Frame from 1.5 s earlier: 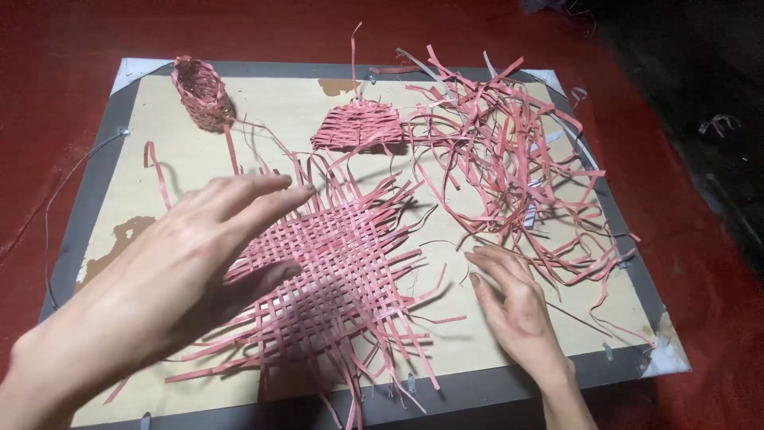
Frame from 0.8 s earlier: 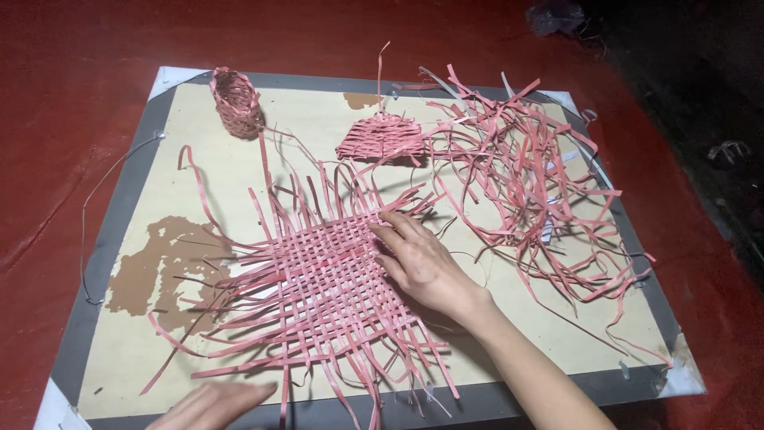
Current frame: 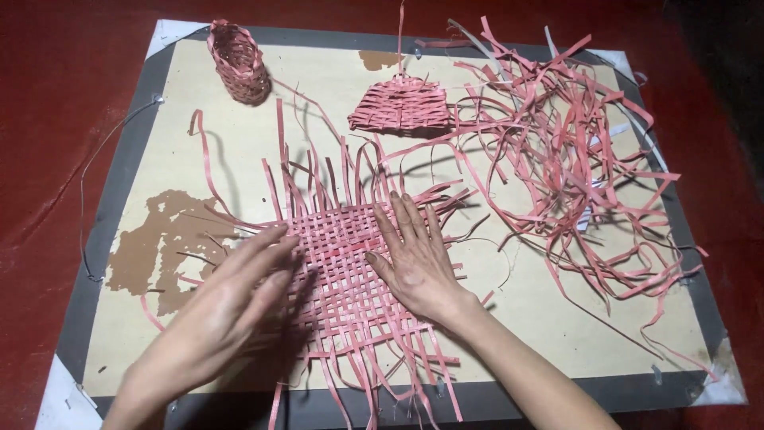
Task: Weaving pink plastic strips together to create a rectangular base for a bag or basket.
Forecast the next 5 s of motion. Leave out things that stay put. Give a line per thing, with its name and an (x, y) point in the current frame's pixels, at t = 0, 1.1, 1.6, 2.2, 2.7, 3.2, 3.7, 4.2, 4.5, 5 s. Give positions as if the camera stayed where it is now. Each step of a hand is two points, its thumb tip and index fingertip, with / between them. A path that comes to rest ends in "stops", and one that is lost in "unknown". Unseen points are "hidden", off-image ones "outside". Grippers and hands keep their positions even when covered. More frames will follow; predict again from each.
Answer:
left hand: (286, 285)/(297, 239) (322, 343)/(323, 300) (329, 337)/(318, 309) (324, 314)/(313, 303) (317, 292)/(307, 291) (291, 301)/(311, 293) (297, 311)/(317, 288) (303, 303)/(315, 296) (295, 310)/(317, 291) (305, 295)/(308, 298)
right hand: (367, 255)/(377, 205) (372, 346)/(353, 276) (375, 330)/(359, 278) (403, 307)/(373, 267) (377, 280)/(375, 268) (378, 279)/(378, 270) (380, 274)/(373, 270) (384, 279)/(374, 273) (391, 279)/(375, 271) (395, 291)/(379, 280)

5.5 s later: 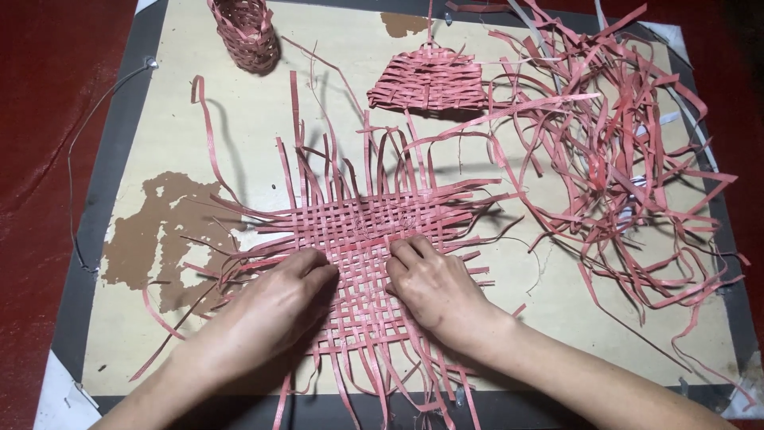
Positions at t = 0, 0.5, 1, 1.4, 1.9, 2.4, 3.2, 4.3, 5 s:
left hand: (333, 297)/(321, 302) (318, 307)/(329, 275) (328, 296)/(327, 284) (334, 297)/(324, 294) (333, 291)/(331, 284) (328, 299)/(314, 301) (309, 324)/(328, 278) (318, 291)/(314, 293) (326, 306)/(323, 295)
right hand: (402, 280)/(400, 273) (394, 285)/(401, 268) (411, 282)/(398, 267) (385, 285)/(396, 264) (409, 278)/(396, 268) (383, 302)/(394, 266) (386, 296)/(396, 274) (381, 290)/(395, 251) (394, 307)/(397, 269)

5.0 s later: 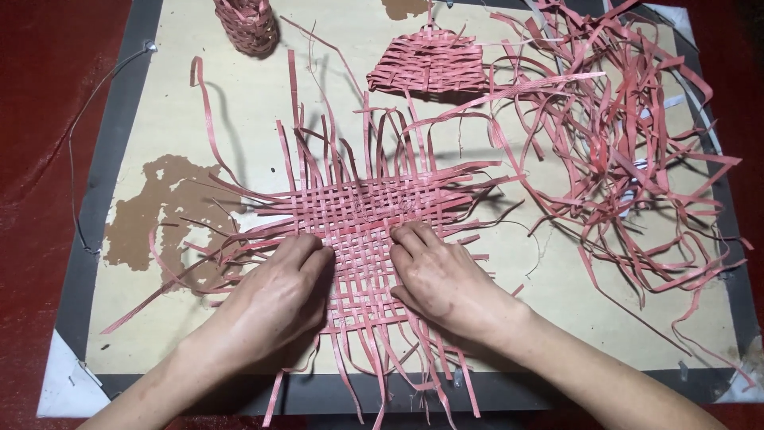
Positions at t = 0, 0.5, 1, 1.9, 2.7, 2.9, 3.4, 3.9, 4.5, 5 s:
left hand: (324, 286)/(321, 276) (324, 285)/(321, 278) (325, 289)/(319, 282) (302, 305)/(331, 257) (315, 297)/(334, 262) (316, 297)/(334, 266) (334, 287)/(324, 282) stops
right hand: (392, 289)/(395, 251) (396, 277)/(397, 250) (394, 278)/(398, 252) (449, 264)/(401, 245) (430, 275)/(404, 246) (433, 272)/(407, 247) (416, 267)/(404, 247) (438, 265)/(408, 247) (430, 260)/(410, 241) (432, 257)/(409, 239)

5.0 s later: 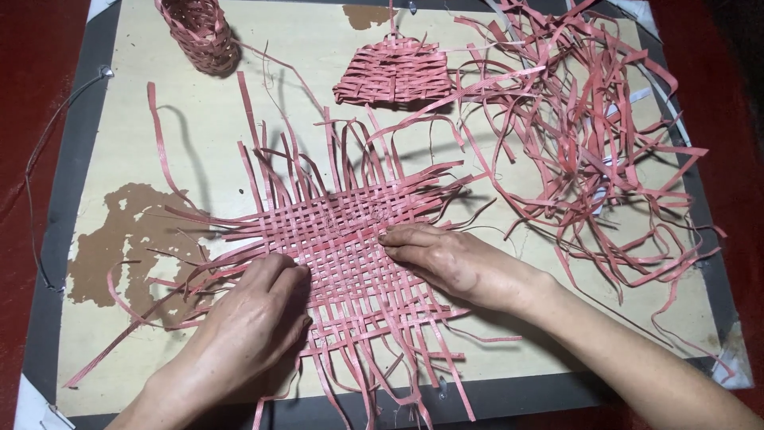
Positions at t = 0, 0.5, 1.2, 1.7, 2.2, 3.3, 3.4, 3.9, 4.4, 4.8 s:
left hand: (306, 309)/(297, 303) (312, 308)/(296, 294) (315, 297)/(300, 294) (330, 299)/(308, 291) (330, 299)/(308, 291) (310, 332)/(302, 287) (309, 329)/(299, 296) (309, 320)/(301, 296) (291, 312)/(298, 303) (279, 317)/(302, 292)
right hand: (403, 267)/(380, 250) (407, 284)/(385, 250) (397, 293)/(383, 253) (388, 289)/(385, 260) (388, 279)/(385, 255) (400, 301)/(384, 256) (400, 305)/(385, 255) (395, 303)/(383, 256) (413, 274)/(381, 251) (402, 302)/(381, 253)

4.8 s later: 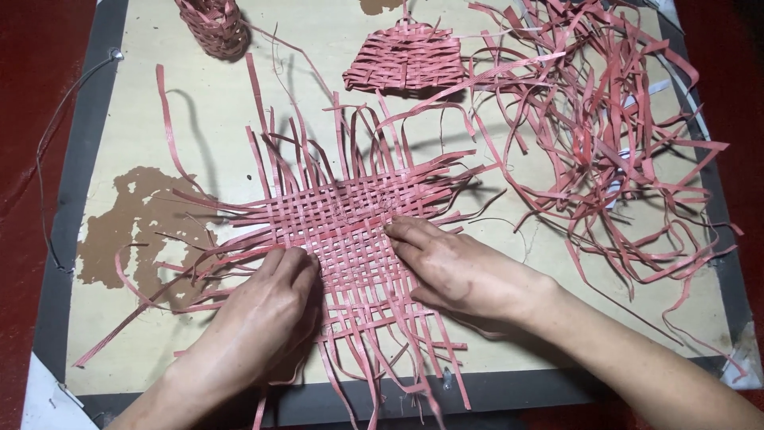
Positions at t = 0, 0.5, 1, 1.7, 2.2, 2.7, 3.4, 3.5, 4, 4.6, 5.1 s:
left hand: (285, 303)/(308, 279) (340, 303)/(315, 288) (335, 299)/(317, 291) (335, 296)/(319, 294) (317, 311)/(307, 295) (310, 302)/(307, 278) (316, 309)/(308, 285) (318, 311)/(307, 287) (317, 309)/(313, 277) (211, 340)/(236, 301) (256, 331)/(259, 324)
right hand: (408, 292)/(389, 242) (408, 283)/(393, 247) (383, 312)/(402, 268) (384, 297)/(401, 265) (410, 298)/(388, 246) (408, 282)/(388, 246) (455, 285)/(464, 274) (457, 277)/(465, 268) (440, 284)/(437, 272) (443, 297)/(448, 284) (425, 283)/(428, 276)

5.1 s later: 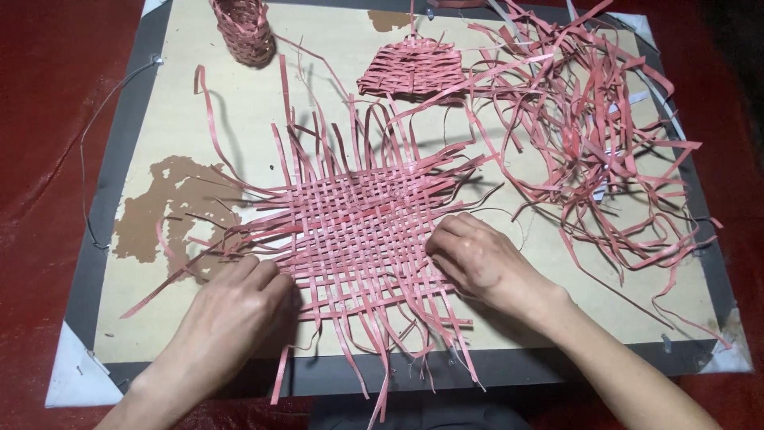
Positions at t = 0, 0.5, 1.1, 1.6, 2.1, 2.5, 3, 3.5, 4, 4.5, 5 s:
left hand: (274, 304)/(277, 296) (254, 288)/(271, 284) (279, 296)/(278, 287) (283, 295)/(284, 284) (276, 303)/(278, 289) (274, 303)/(276, 285) (270, 303)/(273, 288) (330, 290)/(357, 248) (418, 267)/(407, 270) (421, 265)/(402, 268) (436, 260)/(425, 262)
right hand: (432, 258)/(434, 253) (426, 268)/(428, 258) (426, 267)/(418, 248) (428, 259)/(426, 251) (457, 258)/(449, 254) (444, 262)/(447, 253) (442, 263)/(446, 259) (443, 265)/(450, 254) (454, 268)/(461, 252) (443, 269)/(447, 263) (448, 270)/(457, 266)

